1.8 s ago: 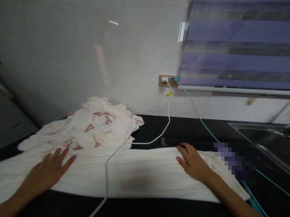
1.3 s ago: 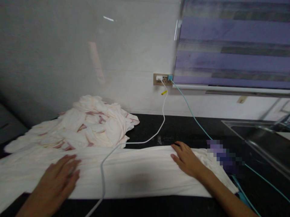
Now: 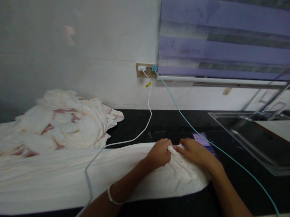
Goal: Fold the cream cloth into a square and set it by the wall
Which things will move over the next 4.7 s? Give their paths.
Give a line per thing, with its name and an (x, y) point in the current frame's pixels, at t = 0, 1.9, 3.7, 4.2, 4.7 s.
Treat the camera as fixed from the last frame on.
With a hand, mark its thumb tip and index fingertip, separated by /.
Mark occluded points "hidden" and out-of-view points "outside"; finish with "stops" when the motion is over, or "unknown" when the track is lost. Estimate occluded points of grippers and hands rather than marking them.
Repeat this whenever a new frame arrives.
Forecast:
cream cloth: (106, 174) (109, 172) (137, 176) (140, 178) (136, 174)
left hand: (167, 153)/(171, 152) (169, 132)/(169, 134) (223, 115)/(226, 117) (172, 146)/(176, 152) (142, 161)/(143, 155)
right hand: (174, 147)/(178, 150) (171, 135)/(169, 138) unknown

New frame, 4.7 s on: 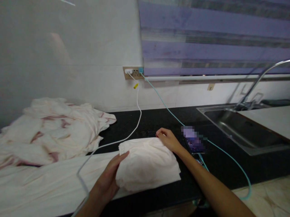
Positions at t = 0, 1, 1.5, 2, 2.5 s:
cream cloth: (127, 169) (126, 172) (125, 170) (128, 170) (116, 174)
left hand: (131, 155)/(133, 151) (123, 161)/(118, 156) (119, 163)/(107, 154) (119, 173)/(127, 168) (125, 170)/(130, 167)
right hand: (158, 133)/(157, 137) (159, 136)/(166, 137) (156, 139)/(166, 148) (157, 144)/(167, 154) (164, 153)/(169, 159)

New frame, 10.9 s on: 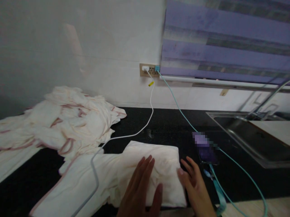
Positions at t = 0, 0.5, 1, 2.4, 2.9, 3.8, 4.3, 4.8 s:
cream cloth: (138, 176) (145, 177) (163, 173) hidden (134, 169) (141, 165) (147, 142) (148, 140)
left hand: (155, 185)/(153, 162) (184, 186)/(169, 155) (186, 161)/(179, 152) unknown
right hand: (182, 168)/(185, 157) (203, 171)/(181, 157) (226, 174)/(206, 158) (182, 169)/(182, 159) (148, 187)/(139, 182) (151, 146)/(153, 138) (155, 133)/(160, 121) (137, 149)/(146, 131)

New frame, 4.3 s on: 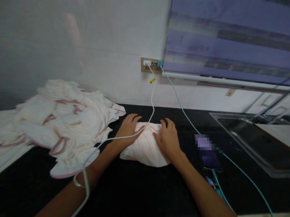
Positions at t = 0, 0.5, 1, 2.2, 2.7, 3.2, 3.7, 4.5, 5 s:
cream cloth: (146, 145) (147, 143) (159, 132) (183, 115) stops
left hand: (144, 126)/(142, 118) (146, 136)/(147, 125) (146, 131)/(144, 119) (149, 142)/(149, 130) unknown
right hand: (155, 134)/(160, 122) (135, 150)/(145, 131) (153, 137)/(158, 124) (171, 119)/(174, 111) (169, 119)/(173, 111) (153, 138)/(153, 142) (152, 143)/(152, 147) stops

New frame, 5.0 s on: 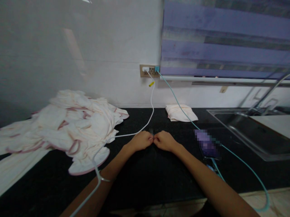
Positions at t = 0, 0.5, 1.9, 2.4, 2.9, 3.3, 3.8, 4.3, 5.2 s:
crumpled cream garment with pink trim: (82, 124) (82, 124) (82, 124) (80, 125) (82, 123) (85, 122) (98, 128) stops
left hand: (151, 140)/(148, 145) (152, 139)/(148, 145) (140, 124)/(133, 118) (123, 123)/(121, 125) unknown

